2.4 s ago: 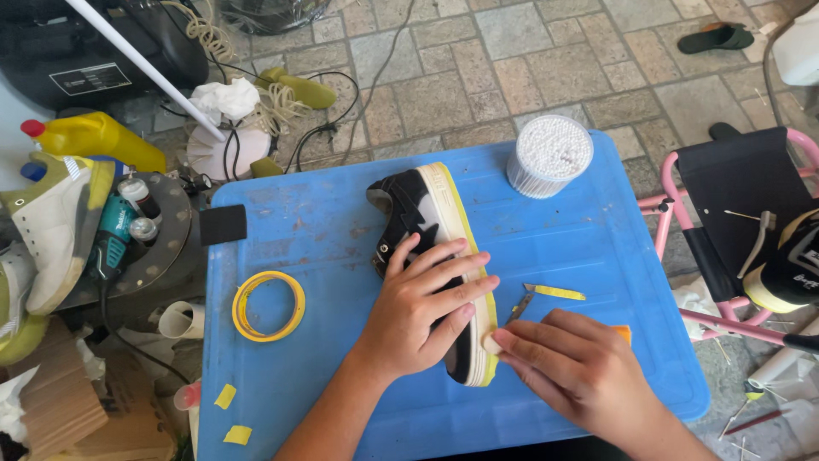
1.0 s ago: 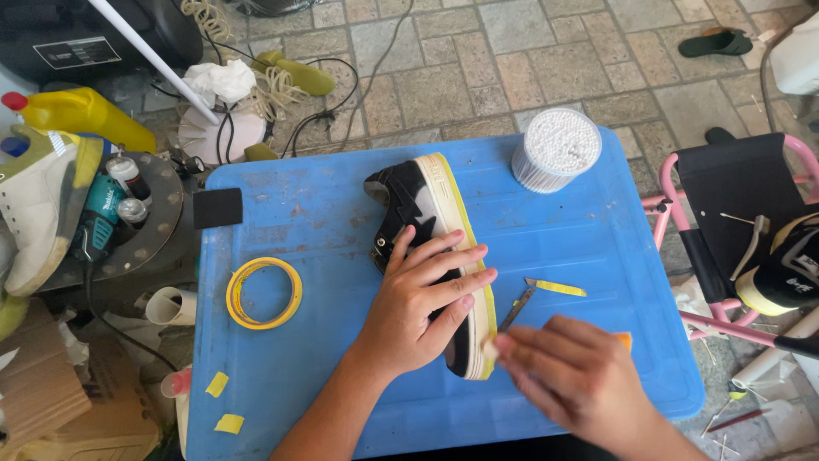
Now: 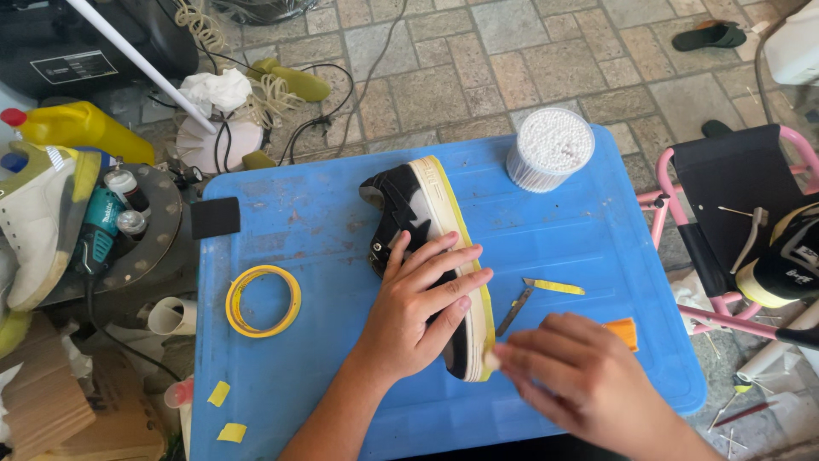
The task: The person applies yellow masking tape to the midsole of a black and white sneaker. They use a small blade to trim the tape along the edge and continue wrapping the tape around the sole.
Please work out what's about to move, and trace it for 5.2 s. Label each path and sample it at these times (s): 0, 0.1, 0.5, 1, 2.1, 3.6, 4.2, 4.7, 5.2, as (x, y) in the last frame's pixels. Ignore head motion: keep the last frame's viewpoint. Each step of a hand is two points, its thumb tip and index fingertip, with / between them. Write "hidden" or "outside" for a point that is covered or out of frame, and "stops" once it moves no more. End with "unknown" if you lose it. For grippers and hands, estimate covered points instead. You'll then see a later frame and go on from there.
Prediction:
wooden-handled paintbrush with orange bristles: (566, 347) (567, 334) (564, 336) (556, 358) (566, 329) (529, 341) (510, 324) (506, 330) (502, 336)
left hand: (468, 299)/(489, 279) (468, 299)/(489, 280) (469, 298)/(490, 279) (470, 301)/(492, 278) (468, 303)/(488, 281) (465, 308)/(488, 284) (461, 346)/(483, 289) (453, 374)/(480, 293) (444, 377)/(477, 297)
right hand: (513, 380)/(498, 351) (515, 362)/(505, 330) (513, 367)/(501, 338) (501, 390)/(495, 367) (515, 352)/(510, 328) (501, 378)/(500, 369) (495, 347)/(501, 349) (494, 351)/(492, 346) (494, 361)/(495, 364)

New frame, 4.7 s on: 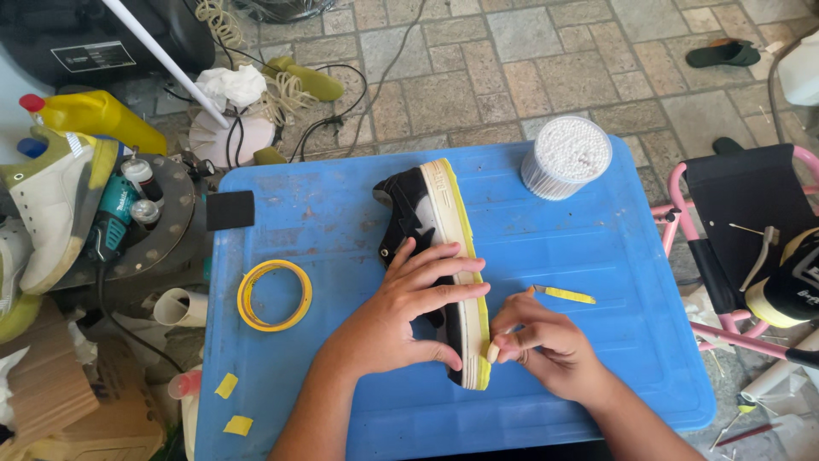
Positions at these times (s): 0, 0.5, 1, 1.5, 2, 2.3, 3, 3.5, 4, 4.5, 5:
black and white sneaker: (438, 266) (434, 266) (439, 260) (453, 254) (452, 255) (453, 257) (460, 248) (434, 253) (417, 247) (416, 238) (399, 251)
wooden-handled paintbrush with orange bristles: (511, 333) (506, 339) (528, 322) (579, 314) (566, 263) (593, 328) (563, 321) (563, 289) (539, 280) (558, 314) (565, 311)
left hand: (457, 374)/(487, 294) (448, 377)/(484, 298) (481, 361)/(496, 277) (504, 352)/(455, 226) (505, 359)/(448, 227) (468, 343)/(493, 246) (490, 328)/(518, 228) (496, 331)/(514, 207) (509, 283)/(469, 236) (510, 231)/(456, 219) (496, 237)/(482, 208)
right hand: (498, 353)/(496, 347) (497, 363)/(498, 366) (514, 351)/(510, 332) (537, 346)/(530, 320) (548, 301)/(509, 273) (562, 366)/(540, 339) (552, 325)/(551, 305) (570, 301)/(568, 277) (537, 288)/(534, 269) (548, 281)/(537, 259) (573, 283)/(558, 245)

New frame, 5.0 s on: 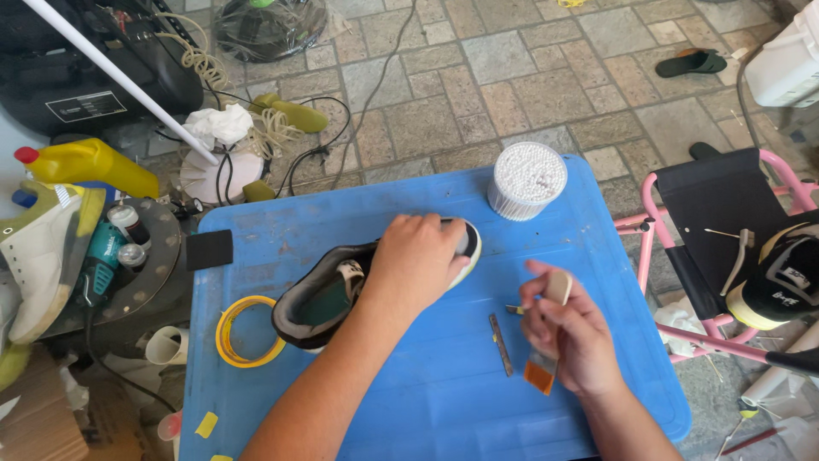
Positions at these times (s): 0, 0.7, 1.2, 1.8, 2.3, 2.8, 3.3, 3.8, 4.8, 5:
black and white sneaker: (375, 282) (379, 273) (380, 285) (379, 293) (388, 303) (387, 299) (391, 300) (390, 303) (400, 306) (419, 322)
white cotton swab: hidden hidden hidden hidden (568, 254) (565, 259) (587, 269) stops
left hand: (469, 263)/(454, 235) (406, 296)/(387, 270) (394, 278)/(397, 239) (467, 296)/(454, 285) (415, 336)/(405, 293) (365, 349)/(333, 322) (363, 351)/(328, 317) (332, 362)/(301, 312) (353, 366)/(316, 341) (372, 371)/(320, 339)
right hand: (547, 305)/(531, 267) (556, 291)/(606, 255) (495, 377)/(499, 340) (560, 434)/(559, 419) (573, 269)/(580, 263) (556, 271)/(560, 251) (472, 301)/(488, 244) (490, 296)/(508, 242) (496, 294)/(493, 245) (510, 298)/(500, 241)

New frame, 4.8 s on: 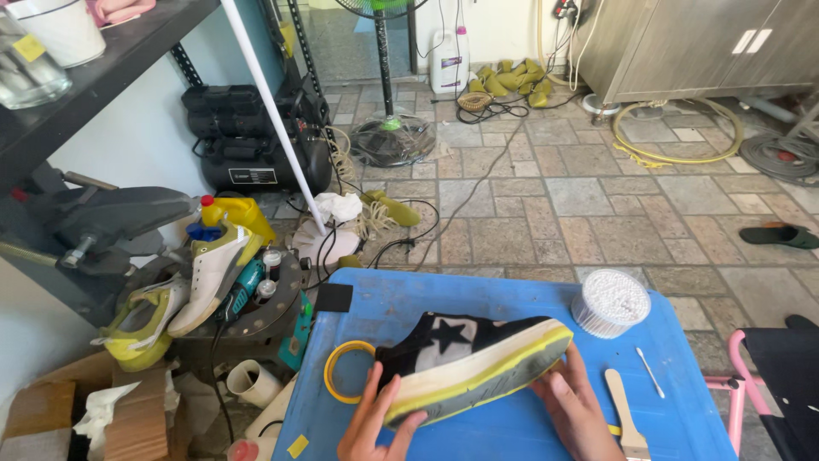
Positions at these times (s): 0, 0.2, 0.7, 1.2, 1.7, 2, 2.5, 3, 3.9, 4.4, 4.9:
black and white sneaker: (468, 368) (481, 390) (486, 395) (482, 404) (486, 405) (490, 416) (494, 398) (475, 404) stops
roll of yellow masking tape: (353, 371) (353, 371) (353, 371) (353, 371) (353, 371) (353, 371) (353, 371) (353, 371) (353, 371) (358, 368) (598, 452)
left hand: (417, 416)/(393, 382) (424, 436)/(384, 391) outside/(389, 402) outside/(388, 423) (369, 405)/(363, 387) (395, 415)/(383, 401) outside/(431, 446) outside/(415, 456) (384, 420)/(373, 379) (372, 404)/(360, 392) outside/(525, 460)
right hand: (557, 377)/(556, 335) (572, 379)/(563, 331) (570, 364)/(563, 325) (539, 376)/(564, 325) (542, 372)/(564, 321) (546, 372)/(540, 327) (585, 354)/(554, 329) (569, 359)/(544, 353) (578, 365)/(562, 340) (571, 395)/(581, 358) outside/(609, 453)

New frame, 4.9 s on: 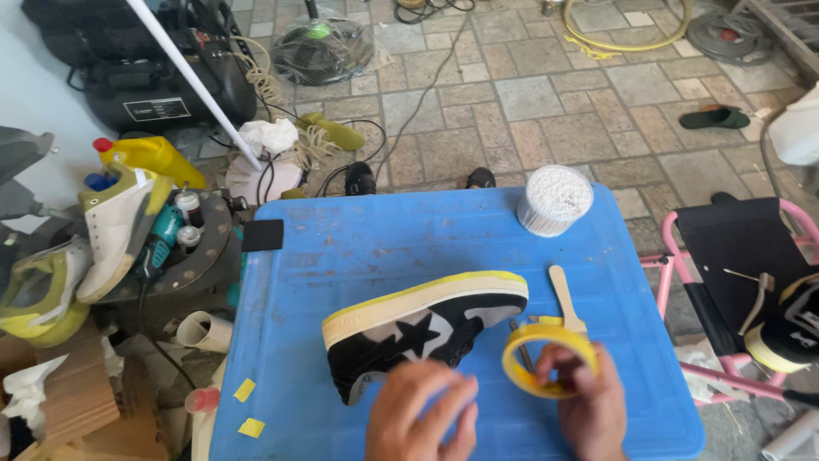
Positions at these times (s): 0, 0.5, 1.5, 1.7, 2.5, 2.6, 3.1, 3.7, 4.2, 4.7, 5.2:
black and white sneaker: (420, 329) (419, 332) (422, 332) (422, 332) (422, 332) (422, 332) (429, 342) (426, 347) stops
roll of yellow masking tape: (550, 360) (576, 338) (524, 420) (525, 416) (515, 355) (514, 342) (539, 340) (543, 377) (545, 375) (549, 380) (547, 388)
left hand: (476, 406)/(474, 383) (455, 329)/(462, 306) (494, 429)/(496, 400) (497, 419)/(497, 397) (465, 332)/(457, 326) (462, 324)/(453, 317) (456, 330)/(448, 327) (461, 365)/(452, 362) (461, 366)/(454, 363) (461, 362)/(454, 359) (462, 370)/(451, 370)
right hand: (588, 374)/(561, 359) (604, 321)/(569, 314) (546, 388)/(511, 371) (547, 381)/(510, 367) (530, 418)/(542, 365) (537, 395)/(548, 355) (535, 343)/(555, 331) (540, 363)/(568, 362) (548, 366)/(545, 359) (529, 362)/(561, 370) (542, 360)/(540, 355)

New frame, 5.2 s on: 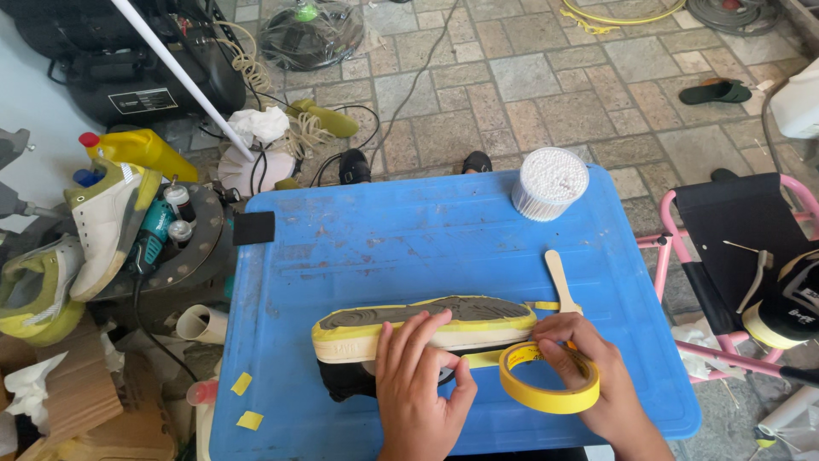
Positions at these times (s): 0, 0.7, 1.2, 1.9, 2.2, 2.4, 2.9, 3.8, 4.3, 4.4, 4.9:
left hand: (462, 363)/(449, 364) (462, 363)/(450, 369) (463, 362)/(452, 367) (464, 360)/(453, 370) (466, 359)/(453, 369) (467, 361)/(456, 371) (467, 360)/(456, 370) (465, 361)/(455, 377) (460, 360)/(452, 376) (461, 361)/(450, 381) (460, 358)/(444, 375)

